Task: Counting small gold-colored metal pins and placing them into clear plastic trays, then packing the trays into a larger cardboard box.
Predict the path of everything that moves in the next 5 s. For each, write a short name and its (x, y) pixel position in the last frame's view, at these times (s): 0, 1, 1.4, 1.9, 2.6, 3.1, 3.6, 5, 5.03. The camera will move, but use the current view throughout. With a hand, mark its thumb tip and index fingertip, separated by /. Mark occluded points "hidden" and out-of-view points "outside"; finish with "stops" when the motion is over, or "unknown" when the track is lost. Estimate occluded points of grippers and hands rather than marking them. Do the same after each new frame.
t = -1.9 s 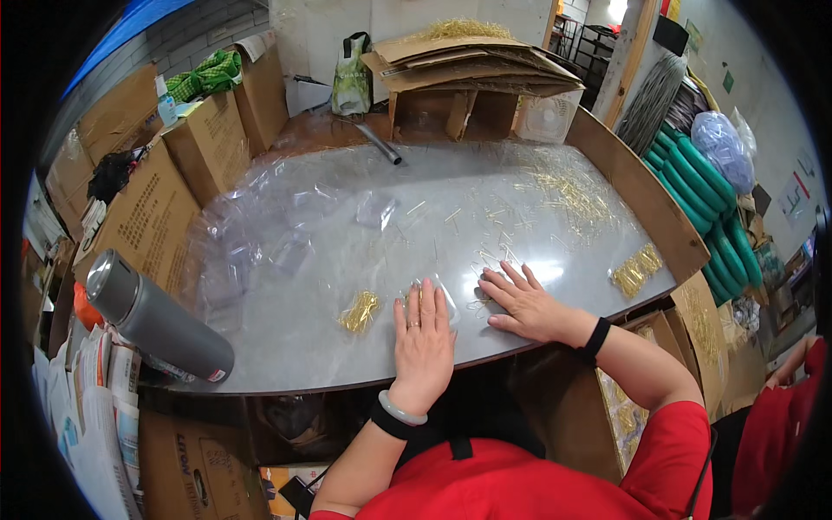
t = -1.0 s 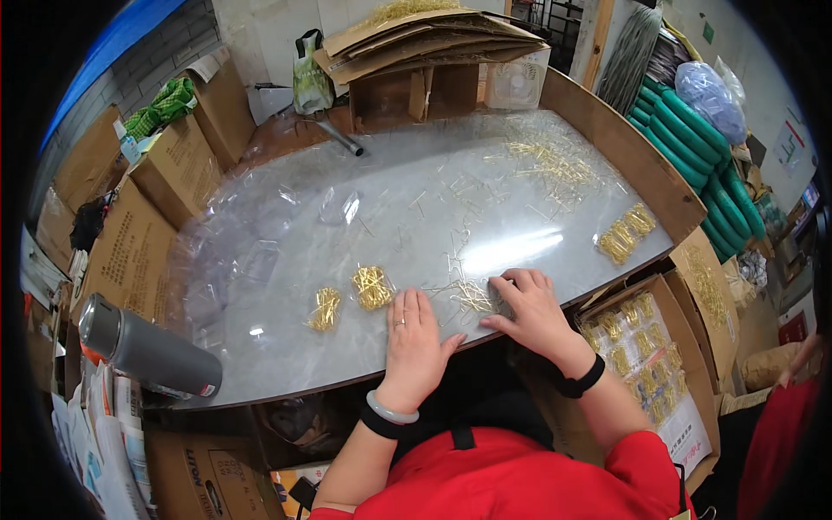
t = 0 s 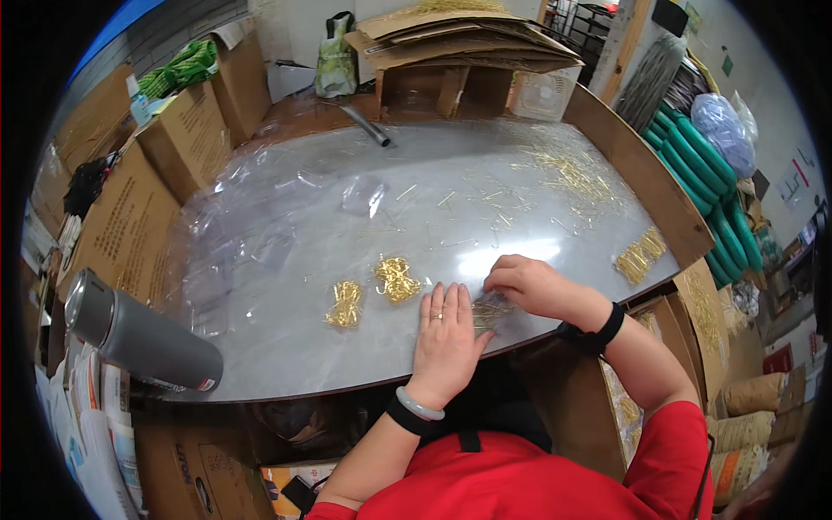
clear plastic tray heaped with gold pins: (397, 278) (397, 278) (397, 278) (397, 278) (397, 278) (397, 278) (397, 278) (441, 330) (445, 338)
small bunch of gold pins: (487, 309) (491, 315) (464, 307) (455, 319) (481, 316) (478, 310) (476, 304) (506, 292) (506, 292)
left hand: (487, 333)/(461, 288) (476, 325)/(470, 279) (442, 353)/(440, 319) (447, 332)/(445, 304) (459, 335)/(473, 297) (452, 333)/(434, 288) (441, 344)/(442, 309) (435, 372)/(410, 344) (438, 376)/(398, 345)
right hand: (500, 295)/(489, 286) (493, 328)/(478, 286) (486, 314)/(485, 299) (475, 330)/(465, 312) (498, 335)/(500, 279) (448, 331)/(451, 296) (497, 310)/(494, 302) (473, 322)/(476, 319) (478, 332)/(481, 329)

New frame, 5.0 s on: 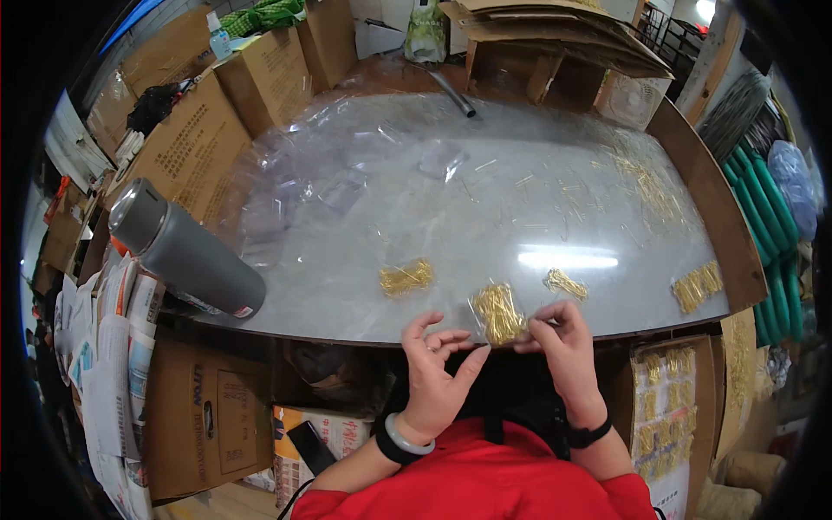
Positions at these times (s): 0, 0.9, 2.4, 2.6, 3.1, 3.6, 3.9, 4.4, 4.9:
clear plastic tray heaped with gold pins: (498, 313) (501, 404) (493, 366) (501, 363) (538, 320) (515, 295) (503, 253) (492, 248) (492, 248)
small bunch of gold pins: (564, 282) (564, 282) (558, 280) (560, 282) (557, 287) (557, 289) (556, 285) (539, 291) (567, 307)
left hand: (480, 352)/(449, 311) (512, 415)/(517, 373) (456, 348)/(480, 337) (466, 346)/(488, 333) (503, 299)/(529, 294) (490, 276)/(506, 267) (495, 263)/(486, 247) (362, 282)/(346, 269) (535, 323)/(562, 293)
right hand: (530, 317)/(534, 314) (517, 401)/(504, 381) (570, 293)/(570, 274) (562, 295)/(565, 278) (565, 301)/(565, 286) (565, 299)/(566, 287) (564, 296)/(566, 284) (552, 301)/(551, 288) (598, 199)/(593, 190)

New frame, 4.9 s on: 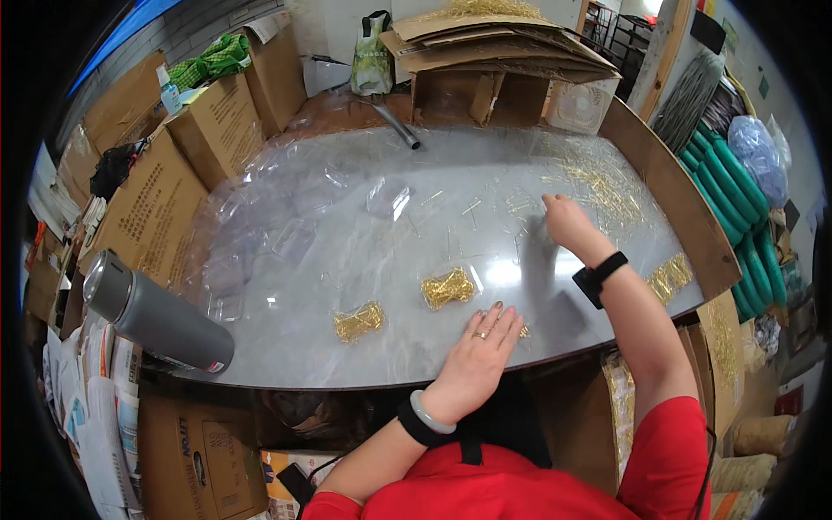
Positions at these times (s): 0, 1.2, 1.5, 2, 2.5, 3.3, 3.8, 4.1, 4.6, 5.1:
small bunch of gold pins: (523, 331) (509, 342) (509, 342) (509, 342) (509, 342) (513, 334) (509, 331) (511, 330) (504, 328) (485, 340)
left hand: (493, 352)/(516, 318) (499, 364)/(503, 331) (502, 360)/(503, 320) (507, 356)/(489, 307) (507, 358)/(492, 306) (507, 350)/(507, 310) (508, 349)/(502, 314) (506, 349)/(502, 316) (495, 342)/(496, 303) (489, 355)/(479, 289)
right hand: (549, 215)/(543, 206) (550, 340)/(551, 331) (530, 301)/(531, 294) (514, 291)/(498, 282) (527, 307)/(511, 293) (529, 333)/(527, 312) (535, 353)/(538, 320) (529, 339)/(532, 303) (518, 317)/(534, 273) (486, 347)/(482, 314)

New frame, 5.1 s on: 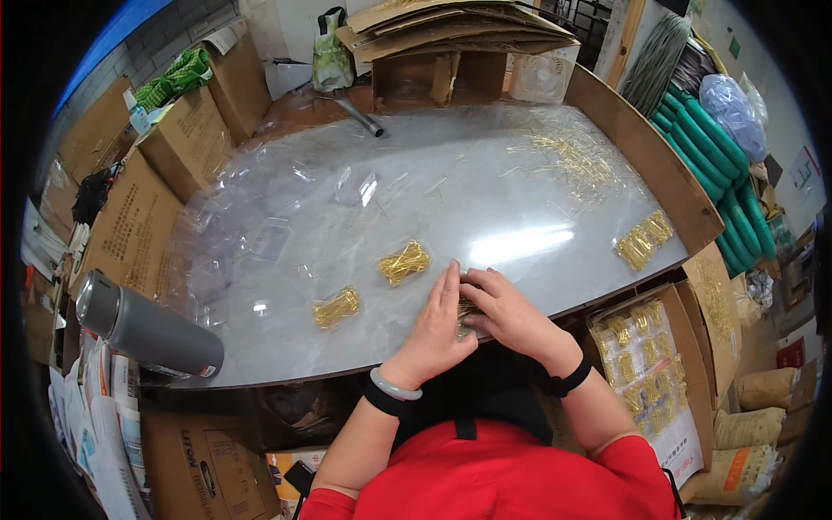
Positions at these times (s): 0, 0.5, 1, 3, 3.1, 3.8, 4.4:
clear plastic tray of gold pins: (337, 307) (337, 307) (337, 307) (422, 332) (423, 332) (443, 322) (444, 319)
left hand: (471, 327)/(453, 261) (444, 325)/(438, 298) (448, 326)/(446, 293) (409, 348)/(398, 342) (408, 346)/(392, 337) (432, 347)/(422, 308) (435, 354)/(432, 316)
right hand: (467, 320)/(459, 286) (473, 320)/(463, 296) (477, 320)/(462, 301) (439, 333)/(433, 317) (438, 327)/(434, 311) (445, 348)/(451, 292) (469, 344)/(474, 320)

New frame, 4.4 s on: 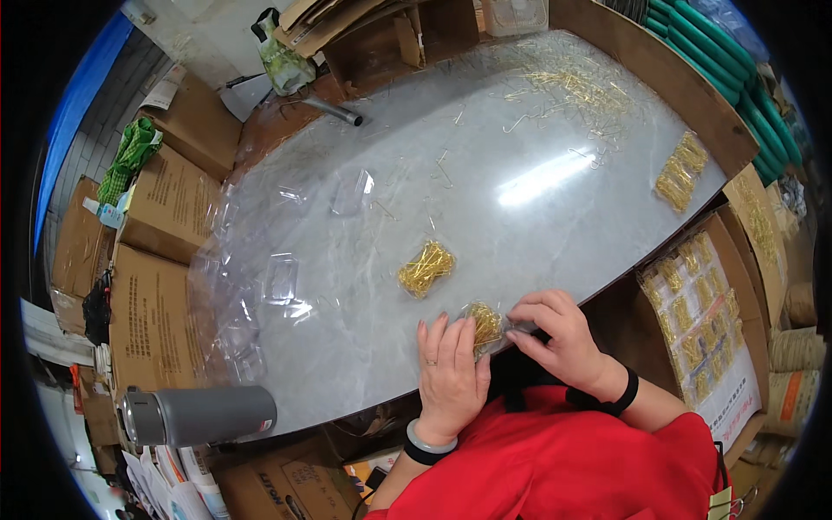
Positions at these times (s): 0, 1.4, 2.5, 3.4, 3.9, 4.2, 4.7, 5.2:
clear plastic tray of gold pins: (482, 326) (477, 339) (469, 340) (485, 315) (487, 318) (483, 327) (485, 325) (525, 269)
left hand: (482, 356)/(469, 320) (484, 350)/(454, 317) (473, 402)/(393, 315) (485, 337)/(464, 300) (480, 341)/(467, 309) (475, 342)/(463, 306) (478, 341)/(465, 307) (484, 356)/(437, 310)
right hand: (516, 339)/(515, 314) (485, 345)/(475, 308) (466, 364)/(459, 323) (503, 339)/(493, 281) (497, 328)/(482, 286) (487, 352)/(473, 300) (493, 348)/(480, 295) (532, 292)/(536, 254)

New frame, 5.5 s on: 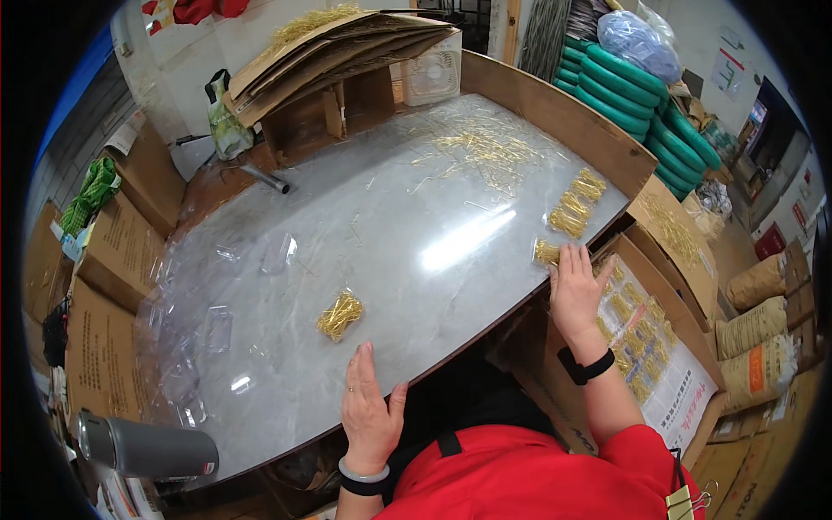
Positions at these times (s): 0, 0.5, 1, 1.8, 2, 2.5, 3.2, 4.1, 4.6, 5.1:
clear plastic tray heaped with gold pins: (339, 315) (339, 315) (338, 316) (315, 347) stops
few loose gold pins: hidden (339, 231) (327, 237) (327, 259) (327, 269) (327, 269) (327, 269) (359, 317) (364, 348) (391, 333)
left hand: (403, 384)/(363, 346) (386, 385)/(355, 352) (396, 358)/(360, 324) (378, 397)/(343, 364) (382, 391)/(335, 364) (382, 383)/(334, 361) (375, 380)/(322, 355) (379, 383)/(314, 361) (401, 394)/(354, 373) (416, 359)/(364, 333)
right hand: (549, 270)/(563, 247) (532, 259)/(551, 223) (322, 283)/(306, 258) (359, 266)/(338, 245) (292, 219)/(283, 204) (310, 219)/(297, 207) (333, 292)/(311, 277) (390, 323)/(347, 281) (422, 350)/(383, 351) (434, 352)/(409, 329)

